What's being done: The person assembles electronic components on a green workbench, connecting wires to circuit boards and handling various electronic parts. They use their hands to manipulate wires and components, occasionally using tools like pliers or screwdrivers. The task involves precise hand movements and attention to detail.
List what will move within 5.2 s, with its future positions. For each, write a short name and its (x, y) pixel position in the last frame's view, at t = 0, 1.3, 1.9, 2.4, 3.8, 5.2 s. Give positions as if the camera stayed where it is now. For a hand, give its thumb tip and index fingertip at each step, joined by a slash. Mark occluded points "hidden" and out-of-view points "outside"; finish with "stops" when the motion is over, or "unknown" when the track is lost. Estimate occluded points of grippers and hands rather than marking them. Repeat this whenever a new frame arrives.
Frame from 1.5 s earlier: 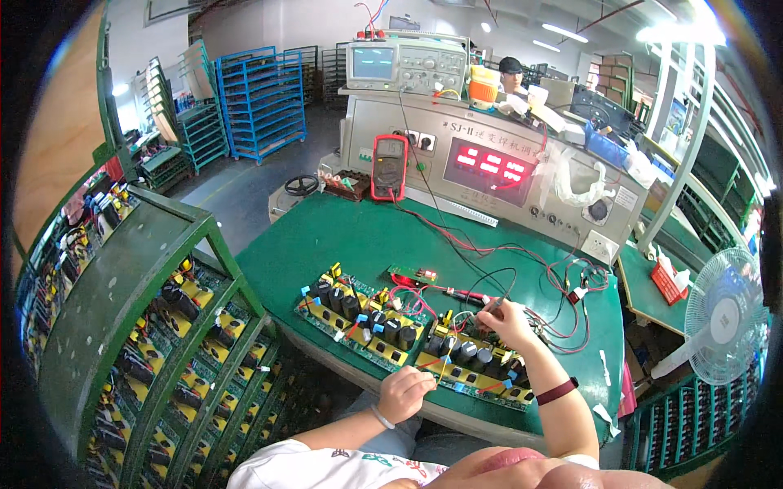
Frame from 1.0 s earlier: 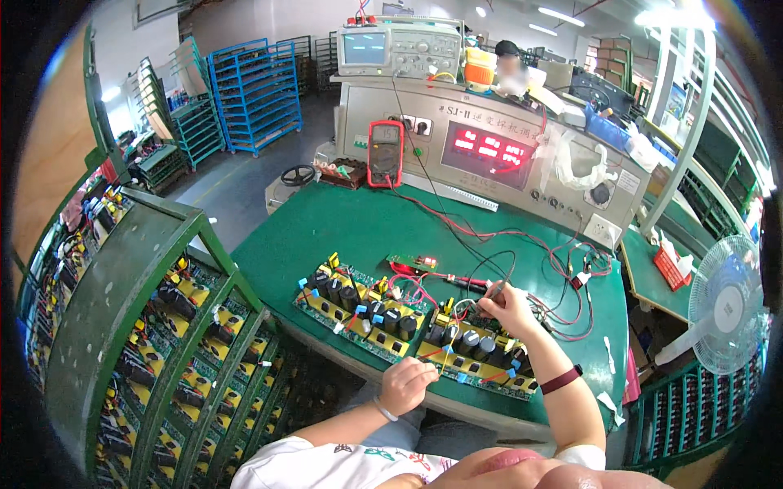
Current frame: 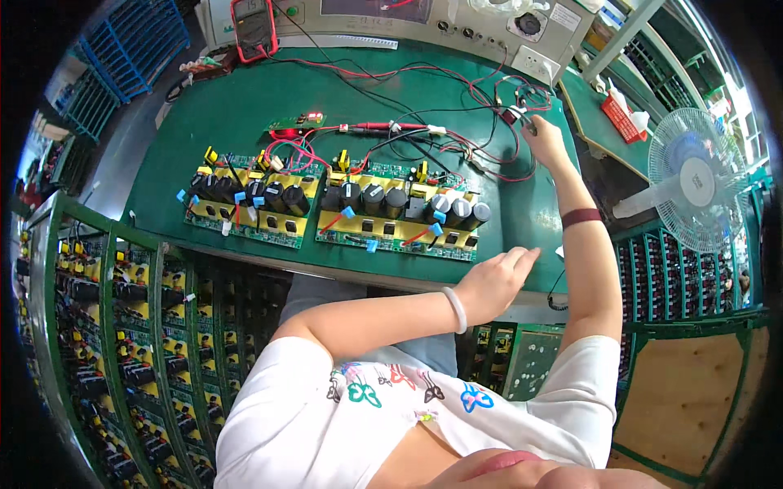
large circuit board with black capacitors: (399, 211) (399, 211) (399, 211) (399, 211) (339, 126) (28, 285)
left hand: (519, 283)/(534, 255) (331, 165)/(340, 156) (303, 135)/(305, 137) (384, 195)/(399, 178) (284, 35)/(324, 47) (28, 271)/(28, 255)
right hand: (522, 126)/(528, 123) (453, 123)/(451, 119) (436, 117)/(441, 114) (444, 121)/(452, 106) (516, 211)/(513, 204) (519, 203)/(514, 198)

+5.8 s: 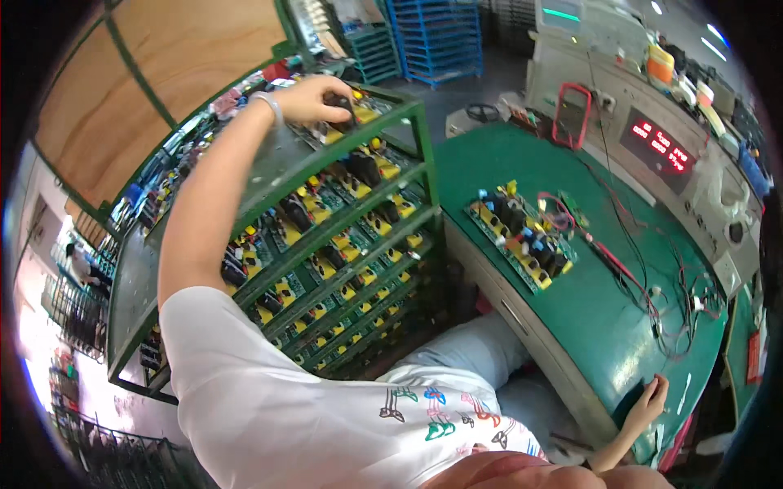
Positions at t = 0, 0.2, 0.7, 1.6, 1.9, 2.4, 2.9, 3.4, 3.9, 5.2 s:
large circuit board with black capacitors: (522, 236) (522, 236) (527, 246) (570, 288) (585, 294) (576, 289) (572, 293) stops
small green circuit board with pink wires: (573, 209) (573, 209) (573, 209) (573, 209) (573, 209) (577, 226) (574, 185) stops
left hand: (344, 115)/(346, 103) (344, 107)/(343, 95) (525, 248)/(544, 228) (599, 322)/(607, 301) (609, 291)/(617, 264) (571, 237)/(576, 217) (574, 186)/(577, 175) (587, 271)/(585, 272) (594, 245)/(584, 258) (584, 223)/(592, 211)
right hand: (656, 381)/(658, 376) (657, 382)/(657, 378) (653, 377)/(653, 373) (651, 381)/(652, 379) (647, 385)/(652, 380) (605, 329)/(618, 312) (619, 326)/(625, 308) (594, 291)/(604, 296) (595, 294)/(603, 289) (656, 272)/(640, 272)

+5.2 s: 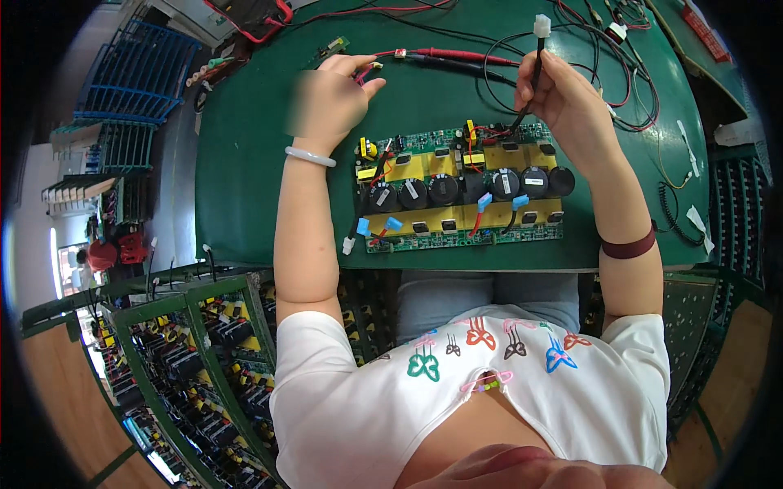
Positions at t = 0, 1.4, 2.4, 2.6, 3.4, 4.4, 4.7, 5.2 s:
cable with white plastic connector: (559, 65) (559, 65) (559, 65) (559, 65) (559, 65) (537, 64) (557, 75) (555, 80)
left hand: (381, 83)/(374, 59) (442, 156)/(452, 148) (449, 153)/(455, 147) (445, 156)/(456, 146) (444, 148)/(455, 125) (496, 50)/(519, 54) (516, 80)/(522, 84) (515, 101)/(506, 87)

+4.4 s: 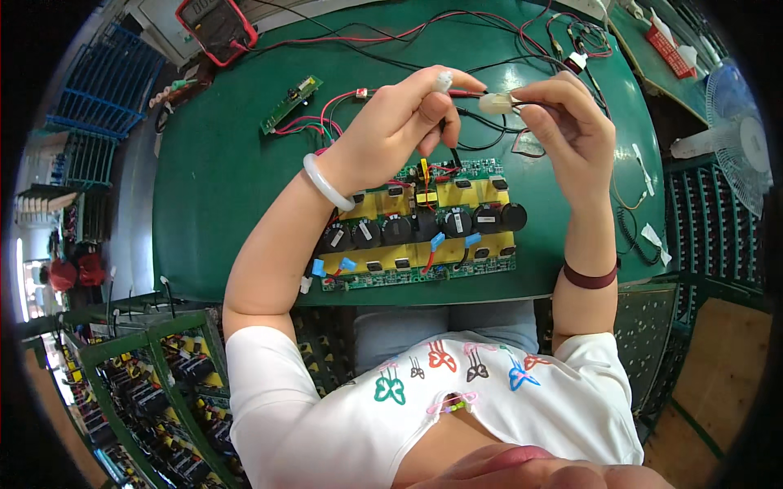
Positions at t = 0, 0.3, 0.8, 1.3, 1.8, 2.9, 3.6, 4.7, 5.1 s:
gray oscilloscope probe: hidden hidden hidden hidden hidden (616, 62) (641, 95) (539, 264) (529, 262)
cable with white plastic connector: (495, 104) (516, 116) (517, 121) (513, 118) (502, 123) (499, 91) stops
left hand: (456, 93)/(477, 92) (473, 121)/(478, 123) (470, 140)/(462, 126) (460, 134)/(446, 126) (457, 132)/(436, 132) (288, 351)/(304, 325) (477, 340)/(498, 296) (439, 292)/(443, 285) (445, 275)/(449, 272)
right hand: (521, 106)/(517, 96) (538, 111)/(541, 103) (537, 118)/(543, 106) (533, 112)/(535, 106) (515, 121)/(518, 121) (558, 54)/(559, 50) (640, 110)/(652, 128) (504, 263)/(517, 254) (497, 262)/(506, 252)

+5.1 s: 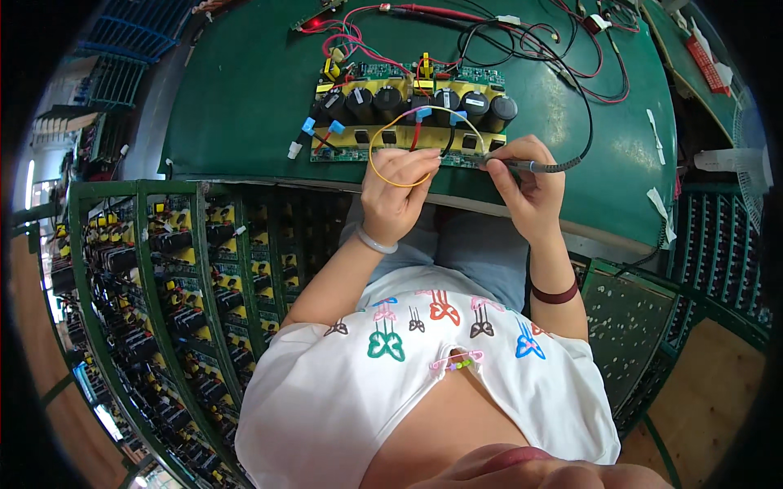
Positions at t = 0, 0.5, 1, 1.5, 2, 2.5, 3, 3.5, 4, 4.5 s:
gray oscilloscope probe: (519, 165) (516, 165) (515, 174) (511, 175) (513, 177) (540, 184) (542, 188) (529, 176) (539, 48) (531, 61)
yellow ground lead with clip: (382, 130) (382, 132) (385, 135) (393, 147) (396, 147) (400, 139) (405, 156) (402, 151) (433, 120) (434, 131)
left hand: (434, 170)/(436, 162) (433, 170)/(437, 163) (436, 172)/(440, 163) (441, 175)/(446, 161) (443, 172)/(446, 161) (435, 174)/(443, 165) (440, 176)/(445, 169) (444, 176)/(448, 164) (434, 181)/(443, 169) (432, 187)/(438, 181)
right hand: (487, 163)/(497, 156) (488, 163)/(499, 157) (487, 164)/(494, 159) (489, 164)/(495, 161) (491, 165)/(496, 162) (521, 170)/(522, 167) (520, 168)/(520, 170) (514, 166)/(516, 167) (533, 43)/(532, 47) (522, 55)/(524, 64)

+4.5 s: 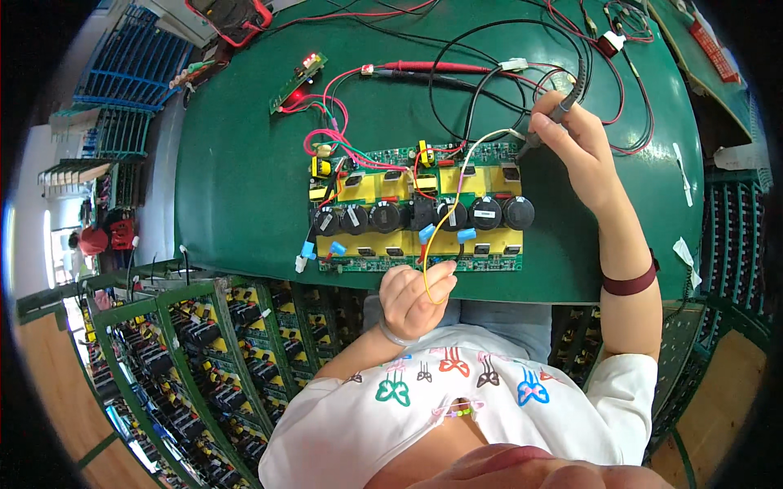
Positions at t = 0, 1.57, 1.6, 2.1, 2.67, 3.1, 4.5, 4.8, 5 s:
gray oscilloscope probe: (547, 125) (521, 120) (519, 118) (516, 121) (574, 89) (636, 76) hidden (631, 66) (631, 66)
yellow ground lead with clip: (444, 218) (415, 218) (413, 217) (422, 212) (468, 208) (622, 245) (615, 257) hidden hidden
left hand: (447, 278)/(451, 280) (446, 276)/(450, 276) (445, 276)/(450, 275) (450, 270)/(455, 267) (459, 282)/(461, 281) (562, 253)/(586, 229) (577, 274)/(583, 259) (535, 313)/(553, 300) (412, 187)/(409, 158)
right hand: (536, 119)/(538, 125) (495, 124)/(499, 128) (494, 125)/(498, 129) (497, 122)/(504, 125) (545, 82)/(538, 84) (624, 72)/(627, 77) (510, 71)/(505, 65) (480, 128)/(465, 116) (496, 126)/(478, 119)

